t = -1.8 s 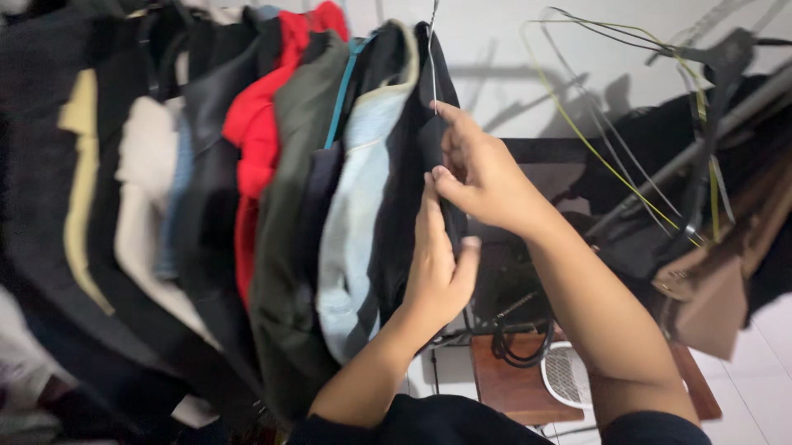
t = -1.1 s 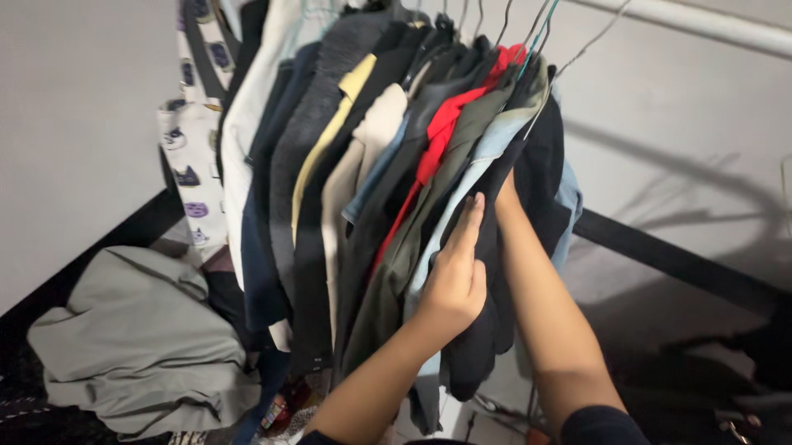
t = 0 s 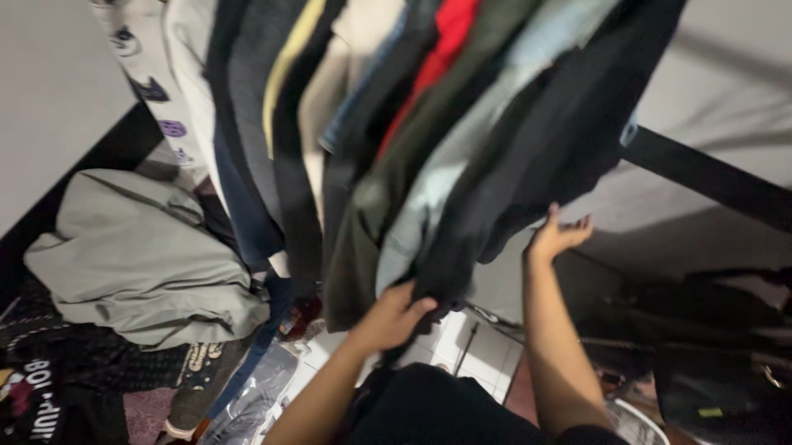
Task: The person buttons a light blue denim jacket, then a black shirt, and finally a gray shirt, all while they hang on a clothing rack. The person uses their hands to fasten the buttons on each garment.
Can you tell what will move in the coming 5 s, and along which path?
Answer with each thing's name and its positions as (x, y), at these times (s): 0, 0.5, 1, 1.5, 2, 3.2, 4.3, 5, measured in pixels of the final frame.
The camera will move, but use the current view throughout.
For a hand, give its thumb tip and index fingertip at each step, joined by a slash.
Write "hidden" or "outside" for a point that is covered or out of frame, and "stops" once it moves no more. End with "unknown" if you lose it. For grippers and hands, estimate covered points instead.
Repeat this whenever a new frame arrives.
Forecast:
black shirt on a hanger: (544, 148) (615, 168) (529, 214) (496, 217) (507, 221) outside stops
gray button-up shirt: (142, 260) (142, 260) (142, 260) (142, 260) (142, 260) (348, 290) outside outside
left hand: (432, 305)/(435, 285) (410, 286)/(418, 275) (445, 301)/(429, 254) (462, 255)/(445, 258) (395, 299)/(388, 298) (320, 301)/(242, 270) (616, 378)/(619, 372) (652, 327)/(663, 331)
right hand: (552, 204)/(586, 212) (780, 251)/(760, 250) (566, 204)/(604, 181) (487, 79)/(515, 46) (438, 277)/(440, 265) (443, 214)/(436, 186) outside outside

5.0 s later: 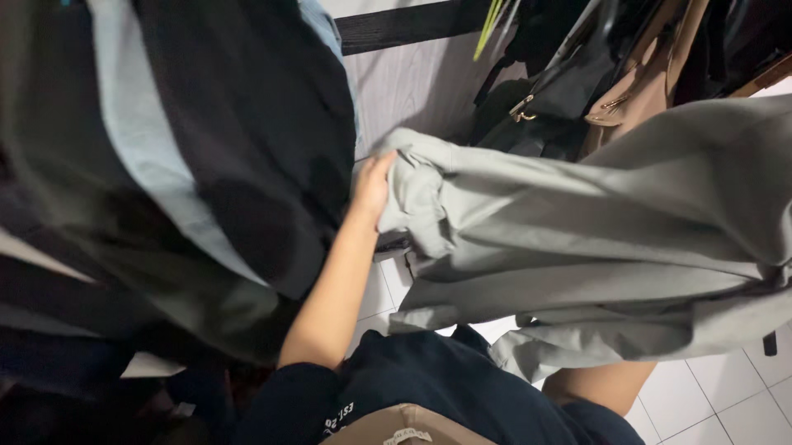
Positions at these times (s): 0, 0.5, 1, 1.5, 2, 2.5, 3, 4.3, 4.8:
gray button-up shirt: (594, 241) (578, 215) (522, 200) (549, 202) (519, 268) (478, 232) (404, 173) (359, 194) (370, 173)
yellow wire hanger: (491, 25) (491, 25) (491, 25) (491, 25) (491, 25) (491, 25) (491, 25) (491, 25) outside
left hand: (394, 155)/(405, 152) (412, 128)/(430, 127) (489, 131)/(508, 138) (549, 239)/(547, 151) (506, 291)/(520, 243) (491, 191)/(489, 182) (400, 106)/(399, 104) (411, 139)/(404, 128) (496, 72)/(473, 91)
right hand: (738, 175)/(714, 140) (758, 224)/(751, 203) (500, 254)/(499, 243) (628, 224)/(603, 208) (540, 228)/(552, 218) (481, 226)/(507, 177) (507, 179)/(529, 143) outside outside

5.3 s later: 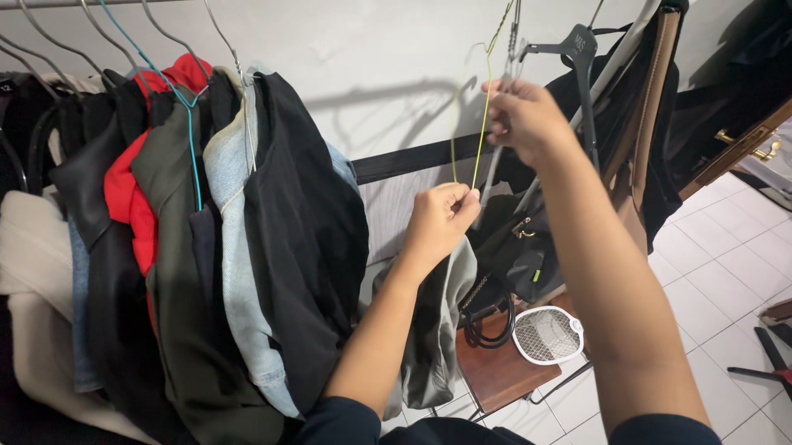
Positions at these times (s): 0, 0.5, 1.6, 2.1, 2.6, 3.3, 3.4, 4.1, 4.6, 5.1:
gray button-up shirt: (433, 321) (434, 324) (433, 352) (420, 379) (453, 334) (454, 307) (465, 320) (422, 271) (433, 209) (463, 229)
yellow wire hanger: (473, 124) (470, 122) (454, 142) (477, 136) (602, 307) (496, 299) (499, 289) (500, 235) (495, 232) (514, 202)
silver wire hanger: (500, 136) (585, 141) (530, 195) stops
left hand: (476, 193)/(459, 209) (468, 186)/(453, 202) (459, 229)/(444, 246) (418, 331)/(399, 306) (483, 255)/(478, 255) (422, 207)/(416, 200) (432, 215)/(427, 206) (549, 374)/(529, 338) (490, 308)/(453, 275) (487, 337)/(475, 326)
right hand: (490, 91)/(485, 93) (592, 39)/(584, 70) (433, 112)/(471, 60) (476, 105)/(471, 112) (712, 353)/(683, 333) (544, 314)/(544, 325) (552, 308)/(550, 316) (515, 209)/(504, 226) (524, 189)/(521, 200) (519, 167)/(513, 179)

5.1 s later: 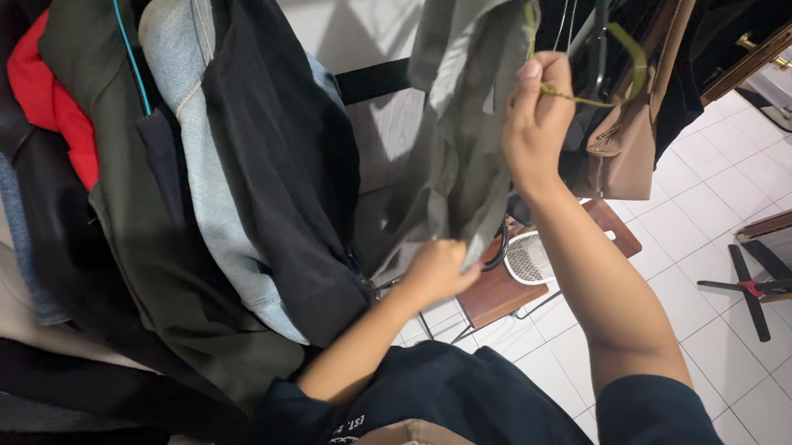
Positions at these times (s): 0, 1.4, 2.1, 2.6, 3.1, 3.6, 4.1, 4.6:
gray button-up shirt: (458, 142) (481, 159) (445, 129) (449, 108) (447, 123) (453, 127) stops
yellow wire hanger: (520, 99) outside (445, 65) stops
left hand: (474, 258)/(462, 247) outside (391, 130)/(382, 135) (404, 126)/(409, 117) (428, 199)/(413, 191) (427, 215)/(423, 212) (431, 216)/(427, 215) (439, 225)/(436, 216)
right hand: (528, 63)/(520, 79) outside (482, 116)/(517, 103) (438, 165)/(439, 159) (457, 179)/(446, 182) (457, 207)/(451, 206) (459, 219)/(456, 220) (451, 224)/(465, 224)

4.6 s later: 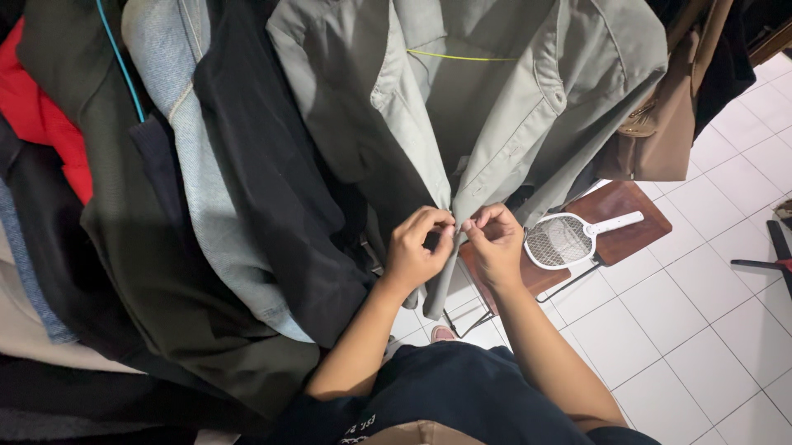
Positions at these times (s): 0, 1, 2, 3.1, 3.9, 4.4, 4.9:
left hand: (451, 228)/(448, 219) (446, 226)/(444, 221) (439, 243)/(435, 238) (442, 238)/(438, 236) (441, 225)/(434, 227) (452, 233)/(449, 229) (464, 189)/(457, 180)
right hand: (465, 223)/(479, 224) (453, 230)/(459, 224) (456, 244)/(460, 237) (454, 241)/(465, 245) (443, 238)/(456, 236) (464, 222)/(477, 212) (475, 219)/(483, 218)

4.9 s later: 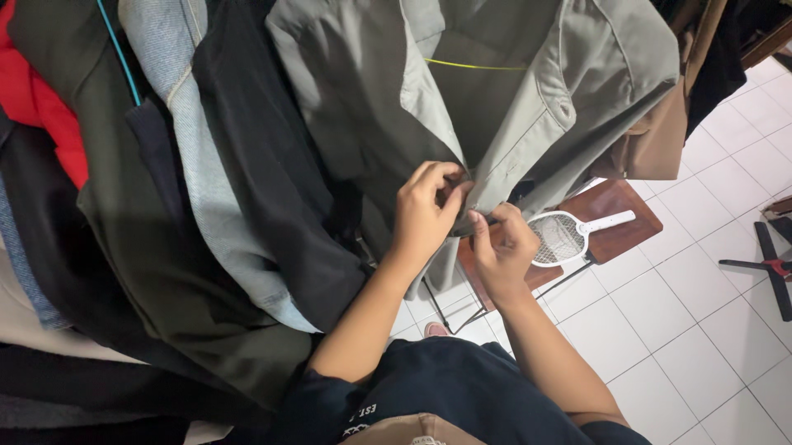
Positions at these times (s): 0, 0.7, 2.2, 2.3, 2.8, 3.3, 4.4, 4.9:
left hand: (464, 182)/(457, 174) (444, 194)/(451, 186) (444, 190)/(429, 189) (442, 190)/(429, 191) (446, 158)/(441, 141) (454, 128)/(449, 127) (461, 150)/(462, 146) (469, 152)/(461, 133)
right hand: (474, 213)/(482, 212) (461, 207)/(482, 209) (458, 199)/(465, 197) (459, 193)/(463, 190) (488, 163)/(498, 166) (485, 174)/(494, 176) (478, 162)/(482, 160) (468, 160)/(480, 159)

